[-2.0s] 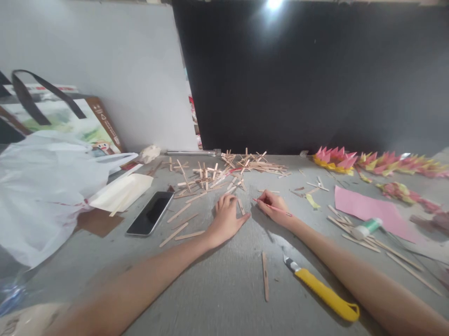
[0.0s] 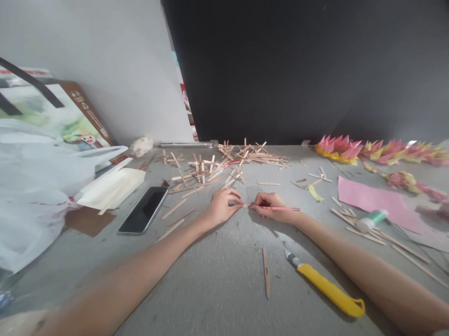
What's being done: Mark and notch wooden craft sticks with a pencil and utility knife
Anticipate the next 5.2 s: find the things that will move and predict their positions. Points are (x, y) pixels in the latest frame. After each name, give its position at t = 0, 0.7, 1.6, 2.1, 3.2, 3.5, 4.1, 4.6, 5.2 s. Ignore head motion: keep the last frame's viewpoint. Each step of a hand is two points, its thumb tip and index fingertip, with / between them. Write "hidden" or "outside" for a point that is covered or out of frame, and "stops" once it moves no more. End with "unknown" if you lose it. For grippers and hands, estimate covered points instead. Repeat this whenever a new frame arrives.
red pencil: (275, 208) (274, 209) (274, 210) (273, 210) (268, 220) stops
yellow utility knife: (323, 284) (323, 284) (323, 284) (323, 284) (323, 284) (319, 278) (289, 226) (281, 222) (280, 222)
wooden craft stick: (246, 205) (245, 206) (244, 206) (244, 206) (249, 208) (251, 207) (253, 218) stops
left hand: (245, 204)/(243, 206) (244, 205)/(243, 207) (244, 205)/(242, 207) (243, 206)/(242, 207) (243, 206)/(243, 206) (243, 206)/(243, 207) (249, 215)/(249, 217) stops
right hand: (254, 209)/(259, 211) (252, 210)/(258, 212) (253, 209)/(257, 212) (253, 209)/(258, 211) (289, 208)/(279, 205) (323, 287)/(324, 280) (284, 225)/(275, 222) (278, 222)/(268, 219) (277, 220)/(270, 221)

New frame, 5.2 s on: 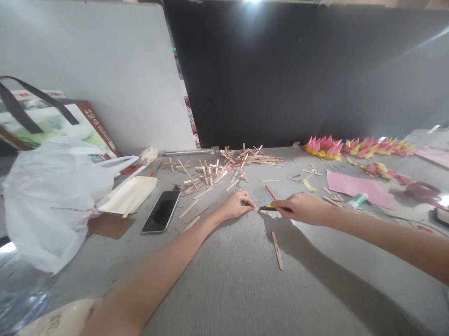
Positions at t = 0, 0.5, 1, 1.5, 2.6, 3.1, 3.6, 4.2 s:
yellow utility knife: (283, 209) (270, 204) (266, 204) (271, 184) (273, 195) (272, 192) (271, 189) (268, 193)
wooden craft stick: (260, 211) (260, 211) (257, 212) (250, 179) stops
left hand: (256, 208)/(256, 209) (255, 209)/(256, 210) (245, 197)/(252, 193) (229, 186)/(230, 181) (256, 186)/(250, 174) stops
right hand: (280, 208)/(274, 210) (270, 201)/(278, 207) (269, 201)/(275, 205) (271, 185)/(265, 181) (273, 198)/(264, 189) (273, 195)/(263, 188) (273, 189)/(262, 187) (270, 197)/(259, 190)

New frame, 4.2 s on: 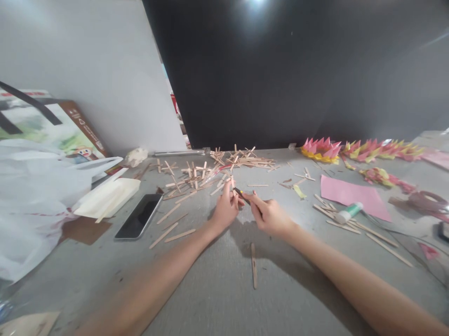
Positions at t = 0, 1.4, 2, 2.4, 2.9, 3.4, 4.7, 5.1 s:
right hand: (252, 207)/(243, 198) (255, 205)/(245, 198) (253, 206)/(244, 198) (252, 207)/(243, 199) (254, 199)/(245, 197) stops

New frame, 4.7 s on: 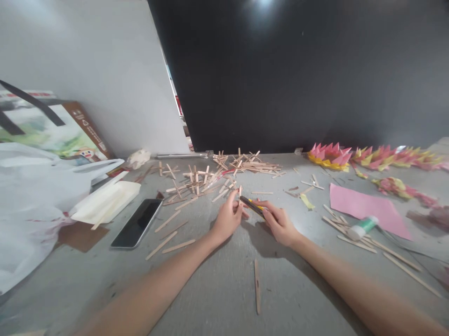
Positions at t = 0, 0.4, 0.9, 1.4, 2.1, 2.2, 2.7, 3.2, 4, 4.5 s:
left hand: (246, 203)/(242, 192) (246, 203)/(240, 190) (244, 205)/(242, 189) (245, 205)/(243, 190) (244, 206)/(244, 191) (243, 205)/(245, 192) (243, 208)/(246, 192) (244, 206)/(244, 190) (233, 211)/(244, 191) (230, 214)/(245, 191)

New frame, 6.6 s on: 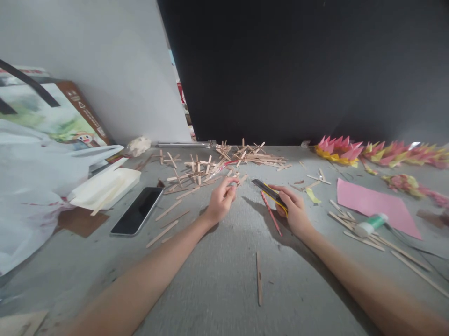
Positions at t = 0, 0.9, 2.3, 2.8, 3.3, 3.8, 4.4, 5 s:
yellow utility knife: (272, 195) (272, 195) (271, 193) (275, 191) (274, 203) (275, 205) stops
wooden craft stick: (239, 182) (242, 185) (248, 208) (252, 209) (252, 211) stops
left hand: (235, 187)/(238, 185) (237, 190)/(240, 188) (244, 198)/(246, 200) (248, 202)/(245, 199) (249, 203)/(244, 202) stops
right hand: (278, 192)/(268, 189) (279, 192)/(268, 189) (276, 190)/(267, 187) (272, 189)/(269, 193) (270, 202)/(273, 208) (270, 203)/(275, 210) (270, 206)/(260, 209) (270, 206)/(261, 210)

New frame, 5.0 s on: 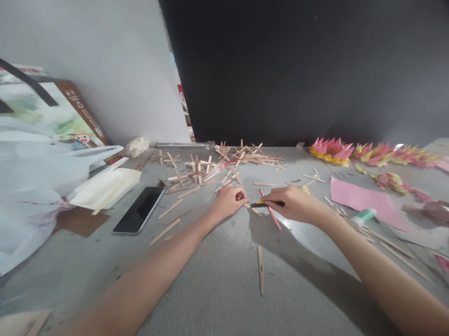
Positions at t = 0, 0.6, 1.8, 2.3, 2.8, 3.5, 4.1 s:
yellow utility knife: (273, 203) (273, 204) (273, 204) (273, 204) (272, 205) (262, 200) (261, 201)
left hand: (249, 200)/(244, 201) (249, 200)/(244, 201) (249, 200)/(244, 202) (249, 200)/(244, 202) (249, 200)/(244, 202) (250, 200)/(245, 202) (237, 186)/(242, 186)
right hand: (269, 202)/(260, 206) (269, 203)/(262, 206) (270, 202)/(261, 205) (270, 202)/(261, 206) (270, 204)/(262, 208) (262, 198)/(269, 209) (263, 200)/(267, 208)

